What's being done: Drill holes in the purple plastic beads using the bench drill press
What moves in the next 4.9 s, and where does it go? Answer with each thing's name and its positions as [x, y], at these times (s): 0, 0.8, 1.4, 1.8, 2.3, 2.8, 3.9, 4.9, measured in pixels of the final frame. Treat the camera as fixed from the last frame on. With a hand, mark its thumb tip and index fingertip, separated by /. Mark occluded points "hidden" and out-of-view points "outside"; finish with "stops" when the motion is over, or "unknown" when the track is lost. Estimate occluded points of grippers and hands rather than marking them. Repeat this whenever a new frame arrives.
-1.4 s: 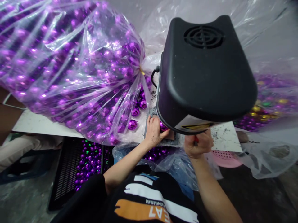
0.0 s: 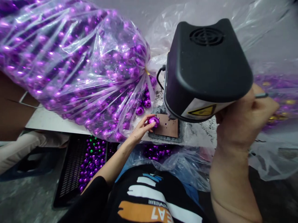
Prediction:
drill press feed lever with red grip: [257, 96] [253, 75] [253, 75] [252, 106] [216, 138] [210, 139] [247, 119] [257, 94]
shiny purple bead: [154, 122] [165, 124] [167, 124] [168, 123] [167, 124] [167, 125] [159, 144] hidden
left hand: [155, 121]/[155, 116] [170, 126]/[167, 118] [172, 127]/[168, 120] [172, 126]/[169, 119] [173, 127]/[169, 121] [173, 128]/[170, 121] [166, 147]/[160, 126] [162, 128]/[160, 117]
right hand: [242, 77]/[222, 101] [234, 68]/[223, 89] [236, 66]/[226, 89] [238, 89]/[220, 107] [206, 125]/[199, 128] [199, 128]/[196, 129] [232, 98]/[215, 111] [243, 76]/[221, 101]

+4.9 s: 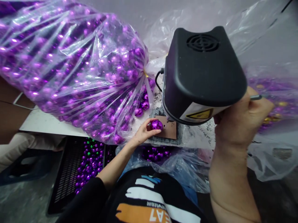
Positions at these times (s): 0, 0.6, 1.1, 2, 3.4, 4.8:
drill press feed lever with red grip: [252, 98] [252, 98] [252, 100] [209, 141] [242, 125] [241, 123]
shiny purple bead: [156, 126] [165, 124] [167, 125] [167, 125] hidden hidden
left hand: [161, 130]/[159, 120] [167, 126]/[166, 119] [172, 128]/[167, 120] [171, 128]/[167, 121] [145, 104]/[144, 103] [168, 129]/[166, 119]
right hand: [239, 81]/[218, 104] [239, 83]/[220, 105] [239, 84]/[218, 106] [199, 130]/[194, 131] [225, 103]/[209, 116] [226, 105]/[212, 117]

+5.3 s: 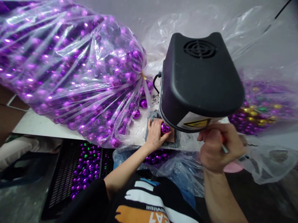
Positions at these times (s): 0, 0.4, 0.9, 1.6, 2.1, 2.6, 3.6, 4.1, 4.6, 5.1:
drill press feed lever with red grip: [223, 145] [211, 147] [209, 147] [250, 121] [248, 110] [247, 99] [247, 90] [248, 98] [209, 148] [207, 147]
shiny purple bead: [165, 128] [166, 128] [165, 128] [165, 128] [158, 153] hidden hidden hidden hidden hidden
shiny purple bead: [143, 103] [143, 103] [143, 103] [143, 103] [143, 103] [143, 103] [165, 129] stops
left hand: [168, 131]/[166, 123] [169, 131]/[167, 124] [170, 132]/[166, 124] [169, 131]/[166, 123] [166, 159]/[161, 137] [143, 108]/[144, 101] [167, 132]/[164, 121] [169, 130]/[165, 122] [169, 130]/[165, 124] [170, 131]/[166, 127]
right hand: [209, 129]/[199, 128] [199, 133]/[193, 136] [196, 136]/[193, 136] [230, 105]/[210, 116] unknown

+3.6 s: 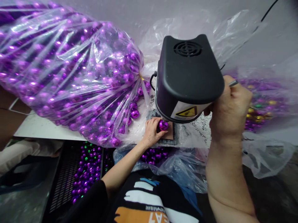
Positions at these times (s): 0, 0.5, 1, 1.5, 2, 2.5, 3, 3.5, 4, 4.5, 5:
drill press feed lever with red grip: [231, 84] [232, 91] [204, 140] [202, 140] [222, 129] [235, 89] [233, 89] [229, 80] [230, 81] [230, 81] [215, 133]
shiny purple bead: [163, 126] [164, 125] [163, 126] [163, 126] [163, 126] [146, 145] hidden hidden hidden hidden hidden
shiny purple bead: [135, 115] [135, 115] [135, 115] [135, 115] [135, 115] [135, 115] [135, 113] [147, 123] [158, 126] [163, 126] [163, 126]
left hand: [166, 131]/[163, 120] [168, 129]/[163, 121] [168, 129]/[163, 123] [169, 129]/[164, 126] [169, 129]/[165, 124] [148, 142]/[151, 142] [136, 116]/[137, 109] [149, 124]/[149, 118] [161, 129]/[159, 118] [166, 130]/[162, 120] [167, 130]/[164, 121]
right hand: [215, 77]/[214, 97] [216, 83]/[212, 102] [194, 130]/[190, 126] [192, 131]/[189, 129] [206, 118]/[199, 116] [222, 81]/[215, 105] [219, 80]/[213, 102] [218, 72]/[211, 96] [222, 70]/[207, 94] [221, 72]/[211, 95] [200, 123]/[196, 121]

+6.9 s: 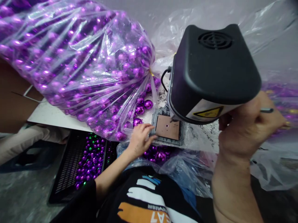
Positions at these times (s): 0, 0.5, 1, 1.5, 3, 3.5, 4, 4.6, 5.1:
drill press feed lever with red grip: [263, 110] [265, 95] [263, 80] [264, 80] [215, 143] [211, 142] [253, 119] [252, 117] [261, 102]
shiny purple bead: [137, 123] [148, 119] [160, 124] [169, 125] [169, 126] [170, 125] [161, 144] hidden hidden
shiny purple bead: [148, 104] [148, 104] [148, 104] [148, 104] [148, 104] [148, 104] [148, 104] [149, 104] [157, 120]
left hand: [155, 136]/[156, 127] [150, 123]/[150, 111] [166, 128]/[161, 120] [172, 128]/[170, 119] [174, 130]/[171, 124] [174, 129]/[171, 122] [169, 150]/[165, 136] [150, 106]/[152, 102] [162, 124]/[159, 114]
right hand: [248, 93]/[220, 104] [253, 79]/[226, 101] [249, 70]/[228, 93] [253, 70]/[222, 92] [203, 130]/[199, 131] [200, 130]/[198, 128] [235, 100]/[217, 111] [237, 100]/[219, 110] [248, 84]/[223, 101]

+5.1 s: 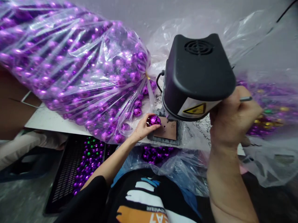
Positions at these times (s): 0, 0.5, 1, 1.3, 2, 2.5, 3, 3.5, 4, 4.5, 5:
drill press feed lever with red grip: [242, 100] [242, 88] [244, 87] [233, 126] [210, 140] [206, 140] [240, 123] [237, 120] [237, 120] [244, 81] [242, 80]
shiny purple bead: [155, 121] [164, 126] [168, 125] [167, 126] [167, 125] [167, 125] [166, 126] [155, 149] hidden hidden hidden
shiny purple bead: [137, 112] [137, 112] [137, 112] [137, 112] [137, 112] [137, 112] [137, 112] [137, 112] [143, 115] [154, 123] [165, 125]
left hand: [159, 124]/[156, 115] [166, 130]/[166, 120] [170, 129]/[168, 122] [170, 130]/[170, 123] [170, 130]/[169, 123] [170, 129]/[169, 123] [170, 129]/[167, 121] [150, 126]/[150, 123] [147, 116]/[144, 109] [156, 120]/[155, 119] [168, 130]/[165, 119]
right hand: [229, 85]/[211, 101] [229, 76]/[214, 95] [229, 77]/[215, 97] [219, 111]/[208, 113] [197, 130]/[194, 127] [194, 131]/[193, 126] [228, 109]/[207, 112] [224, 105]/[206, 112] [223, 104]/[207, 111] [230, 73]/[224, 95] [236, 71]/[215, 93]

